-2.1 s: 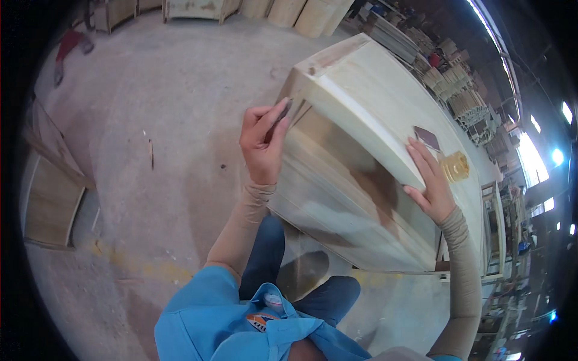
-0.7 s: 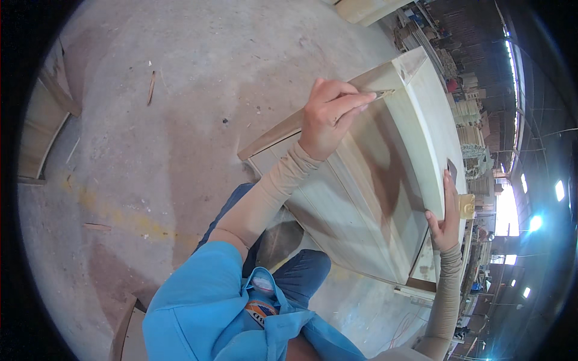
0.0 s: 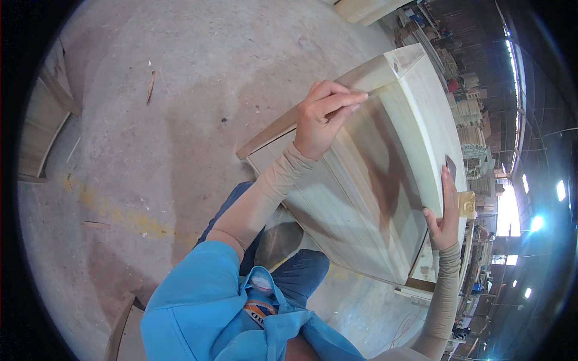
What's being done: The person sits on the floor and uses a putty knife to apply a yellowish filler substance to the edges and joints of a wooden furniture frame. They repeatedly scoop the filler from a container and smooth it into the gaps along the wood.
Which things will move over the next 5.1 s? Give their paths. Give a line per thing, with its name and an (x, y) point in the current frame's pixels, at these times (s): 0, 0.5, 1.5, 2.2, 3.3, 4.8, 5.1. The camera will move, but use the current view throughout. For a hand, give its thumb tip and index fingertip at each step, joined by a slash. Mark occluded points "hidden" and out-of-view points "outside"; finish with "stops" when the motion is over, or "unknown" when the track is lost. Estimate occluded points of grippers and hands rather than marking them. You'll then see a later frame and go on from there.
metal putty knife: (359, 98) (369, 85) (364, 99) (361, 89) (368, 85) (367, 83) (363, 87)
left hand: (353, 108)/(364, 98) (360, 98)/(371, 87) (354, 106)/(363, 95) (350, 96)/(363, 86) (357, 94)/(372, 86) (365, 86)/(376, 80) (355, 91)/(368, 84)

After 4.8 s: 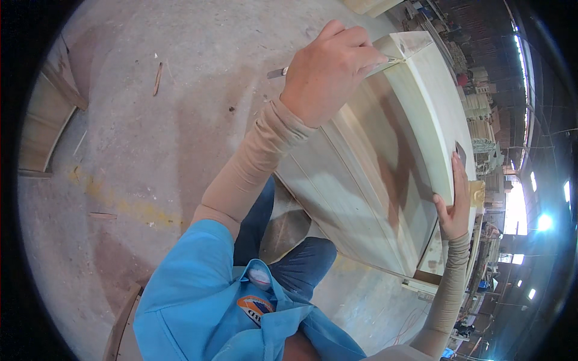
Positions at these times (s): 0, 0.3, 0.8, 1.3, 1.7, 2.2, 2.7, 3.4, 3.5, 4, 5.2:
metal putty knife: (374, 64) (370, 68) (363, 62) (352, 66) (340, 69) (290, 116) (304, 115) (312, 108) stops
left hand: (373, 67)/(383, 61) (362, 72)/(375, 65) (350, 70)/(365, 62) (366, 74)/(379, 67) (352, 72)/(363, 63) (292, 122)/(298, 112) (303, 119)/(306, 110) (309, 117)/(312, 110) (304, 119)/(308, 112) (308, 119)/(313, 111) (305, 117)/(311, 109)

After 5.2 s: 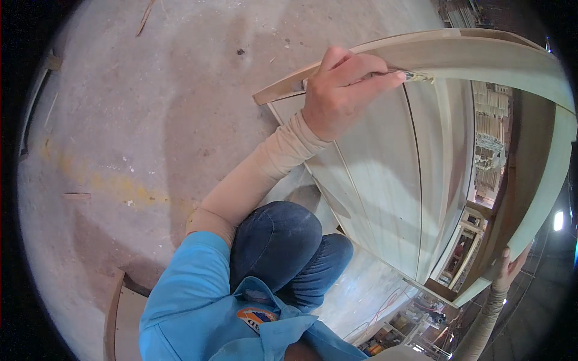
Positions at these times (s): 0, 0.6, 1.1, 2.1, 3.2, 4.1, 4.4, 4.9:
metal putty knife: (396, 75) (405, 81) (407, 74) (399, 85) (398, 86) (377, 79) (392, 82) (393, 86)
left hand: (378, 86)/(398, 78) (384, 88)/(401, 85) (384, 85)/(402, 79) (378, 93)/(394, 87) (376, 92)/(392, 87) (365, 90)/(381, 83) (372, 92)/(389, 87) (372, 94)/(387, 89)

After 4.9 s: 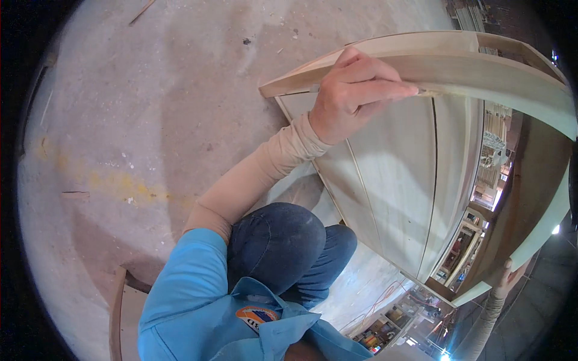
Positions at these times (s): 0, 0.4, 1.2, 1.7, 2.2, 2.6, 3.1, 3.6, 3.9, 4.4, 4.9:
metal putty knife: (415, 92) (423, 97) (434, 91) (421, 71) (406, 71) (410, 71) (411, 73) (438, 75) (440, 78) (434, 82) (416, 80)
left hand: (393, 98)/(410, 95) (398, 106)/(416, 100) (396, 87)/(426, 85) (399, 72)/(416, 69) (394, 73)/(412, 70) (392, 66)/(412, 68) (393, 67)/(415, 74) (415, 77)/(437, 73) (416, 81)/(437, 75) (407, 79)/(431, 78) (386, 77)/(413, 76)
right hand: (510, 261)/(529, 249) (506, 266)/(526, 254) (497, 274)/(516, 264) (507, 263)/(524, 251) (509, 252)/(523, 244) (508, 252)/(522, 243) (508, 253)/(524, 244) stops

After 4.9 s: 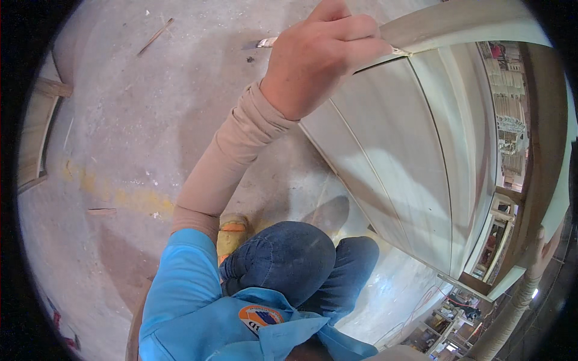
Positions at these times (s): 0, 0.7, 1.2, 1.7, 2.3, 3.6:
metal putty knife: (390, 51) (413, 44) (386, 52) (411, 50) (315, 66) (388, 164)
left hand: (362, 56)/(385, 47) (392, 48)/(409, 38) (365, 58)/(381, 50) (394, 54)/(411, 47) (314, 75)/(324, 63) (371, 174)/(396, 165)
right hand: (545, 233)/(559, 218) (546, 234)/(558, 219) (544, 233)/(557, 218) (544, 231)/(555, 219) (550, 230)/(561, 212) (538, 215)/(562, 203)

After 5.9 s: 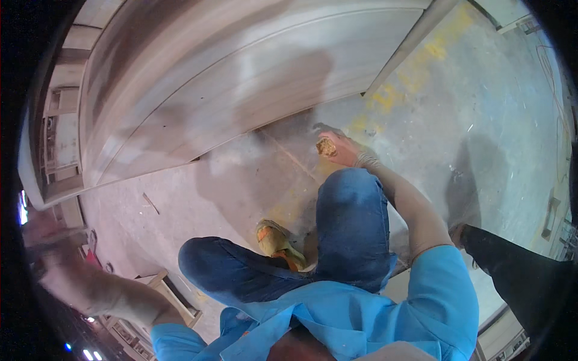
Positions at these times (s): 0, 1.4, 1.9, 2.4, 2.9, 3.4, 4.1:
cup of yellow filler: (327, 146) (459, 24) (379, 14) (377, 11) (371, 13) (367, 10) (389, 9)
right hand: (325, 158)/(318, 136) (421, 27)/(453, 3) (311, 33)/outside (304, 32)/outside (306, 34)/outside (302, 32)/outside (310, 33)/outside

